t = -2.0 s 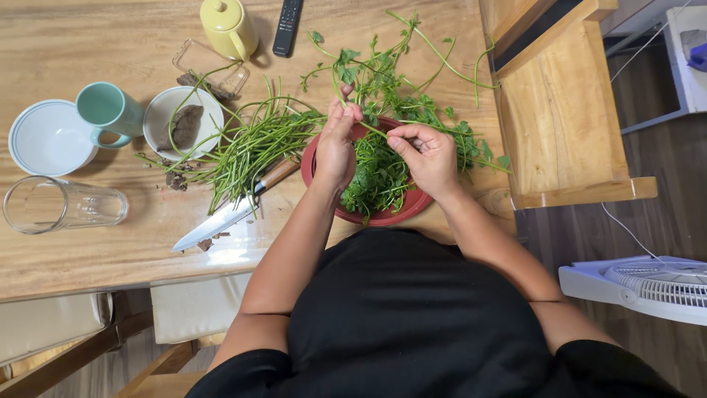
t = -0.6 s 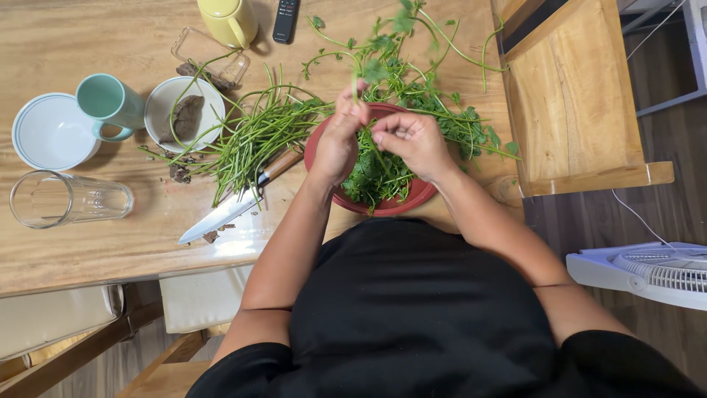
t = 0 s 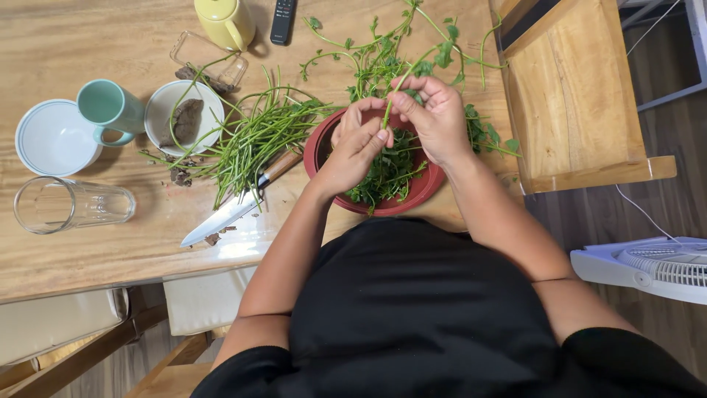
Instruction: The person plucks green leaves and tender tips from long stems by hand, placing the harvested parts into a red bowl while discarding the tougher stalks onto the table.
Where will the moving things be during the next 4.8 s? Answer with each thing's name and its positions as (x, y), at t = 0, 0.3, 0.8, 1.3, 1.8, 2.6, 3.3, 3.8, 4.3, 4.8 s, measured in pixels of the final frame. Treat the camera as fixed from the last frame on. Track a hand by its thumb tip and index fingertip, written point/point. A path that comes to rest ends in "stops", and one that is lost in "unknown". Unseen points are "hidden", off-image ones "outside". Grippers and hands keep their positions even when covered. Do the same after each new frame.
long leafy green stem: (401, 85) (388, 82) (324, 66) (371, 80) (339, 53) (336, 81) (362, 90) (377, 96) (303, 84) (340, 73)
left hand: (384, 137)/(386, 144) (377, 113)/(371, 98) (329, 81)/(331, 75) (375, 119)/(369, 98) (350, 91)/(352, 91) (335, 69)/(345, 72) (381, 103)/(377, 94) (373, 89)/(376, 99) (292, 70)/(307, 78) (338, 100)/(327, 104)
right hand: (400, 96)/(396, 81) (375, 129)/(375, 123) (387, 148)/(383, 134) (379, 117)/(374, 108) (375, 147)/(370, 135) (383, 137)/(378, 126) (389, 110)/(385, 97) (404, 104)/(405, 95) (391, 129)/(387, 116) (384, 151)/(389, 146)

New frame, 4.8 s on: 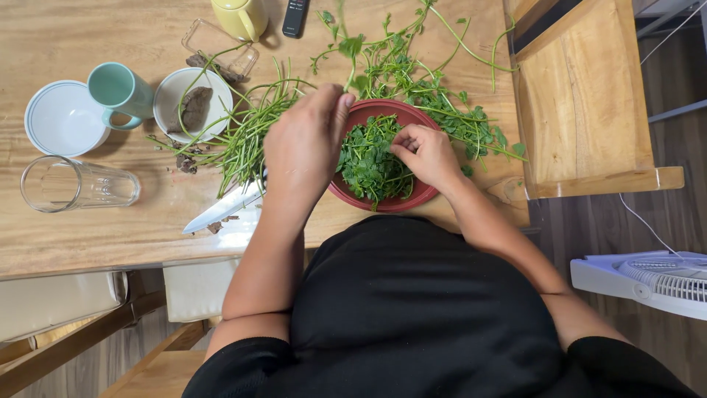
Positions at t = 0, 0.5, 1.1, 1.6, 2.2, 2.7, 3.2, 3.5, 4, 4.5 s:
long leafy green stem: (352, 69) (384, 122) (386, 141) (324, 104) hidden hidden hidden hidden hidden hidden
long leafy green stem: hidden hidden hidden hidden (457, 118) (485, 98) (364, 32) (407, 64) (409, 107) (423, 139)
left hand: (350, 96)/(338, 100) (376, 140)/(366, 143) (386, 147)/(377, 150) (343, 118)/(340, 118) (282, 63)/(274, 72) (290, 79)/(287, 74) (358, 24)/(368, 14) (375, 73)/(394, 74) (393, 118)/(388, 118) (411, 145)/(404, 144)
right hand: (392, 149)/(397, 144) (398, 134)/(394, 122) (391, 148)/(394, 141) (394, 151)/(392, 142) (448, 123)/(449, 115) (504, 75)/(490, 70) (398, 152)/(394, 137) (446, 113)/(447, 104) (425, 111)/(428, 104) (442, 99)/(448, 97)

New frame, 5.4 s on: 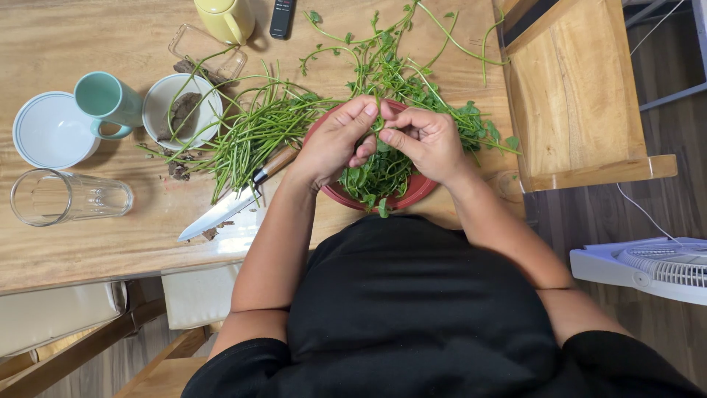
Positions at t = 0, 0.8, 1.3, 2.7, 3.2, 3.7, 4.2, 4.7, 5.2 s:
long leafy green stem: (379, 122) (313, 101) (349, 96) (292, 84) (305, 107) (278, 80) (301, 110) (296, 105) (282, 92)
left hand: (372, 104)/(390, 115) (303, 63)/(312, 70) (340, 79)/(346, 69) (259, 58)/(257, 46) (284, 65)/(285, 53) (214, 49)/(212, 37) (269, 62)/(268, 48) (248, 69)/(245, 57) (277, 89)/(283, 79)
right hand: (386, 133)/(387, 130) (399, 139)/(401, 139) (369, 132)/(363, 112) (406, 129)/(400, 125) (374, 142)/(373, 133) (408, 137)/(405, 133) (372, 148)/(377, 100) (391, 134)/(390, 128) (417, 151)/(404, 141)

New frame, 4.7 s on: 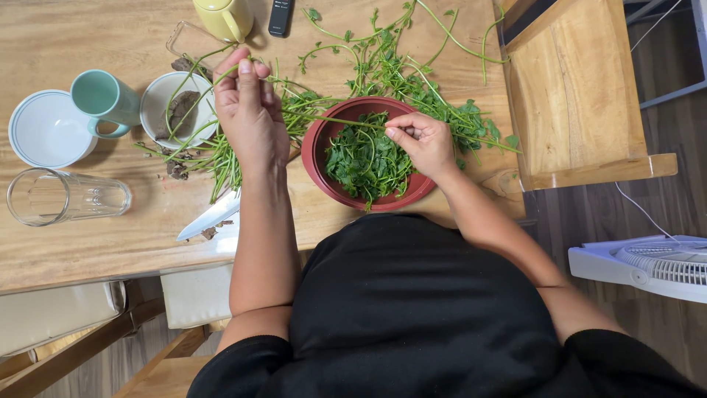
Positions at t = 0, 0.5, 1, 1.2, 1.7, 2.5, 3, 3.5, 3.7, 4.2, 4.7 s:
long leafy green stem: (294, 102) (280, 89) hidden hidden hidden hidden hidden hidden hidden hidden hidden
leafy green sprig: hidden hidden (454, 112) (455, 109) (465, 84) (409, 111) (411, 122) (375, 120) (368, 109) (382, 118) (385, 124)
left hand: (245, 65)/(242, 53) (275, 86)/(281, 76) (287, 129)/(297, 103) (287, 124)/(291, 100) (419, 87)/(419, 71) (396, 129)/(398, 122) (404, 131)/(406, 124) (371, 133)/(378, 115) (366, 122)/(356, 83) (377, 124)/(368, 81) (377, 123)/(374, 122)
right hand: (390, 131)/(389, 126) (416, 149)/(403, 139) (446, 114)/(449, 106) (449, 109)/(455, 103) (465, 75)/(480, 70) (432, 92)/(431, 80) (422, 94)/(417, 88) (450, 84)/(447, 75) (402, 123)/(400, 109) (393, 116)/(392, 110) (395, 117)/(395, 111)

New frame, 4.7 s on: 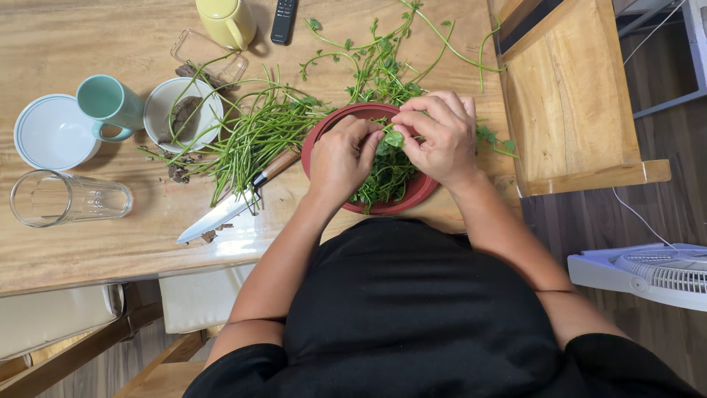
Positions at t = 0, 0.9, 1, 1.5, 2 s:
leafy green sprig: (389, 134) (381, 126) (381, 125) (358, 96) (332, 86)
left hand: (380, 132)/(378, 132) (377, 132)/(377, 123) (376, 131)/(377, 123) (350, 106)/(356, 99) (332, 95)/(334, 86)
right hand: (398, 127)/(398, 121) (385, 129)/(388, 124) (386, 130)/(390, 127) (386, 134)/(378, 127) (370, 149)/(374, 145)

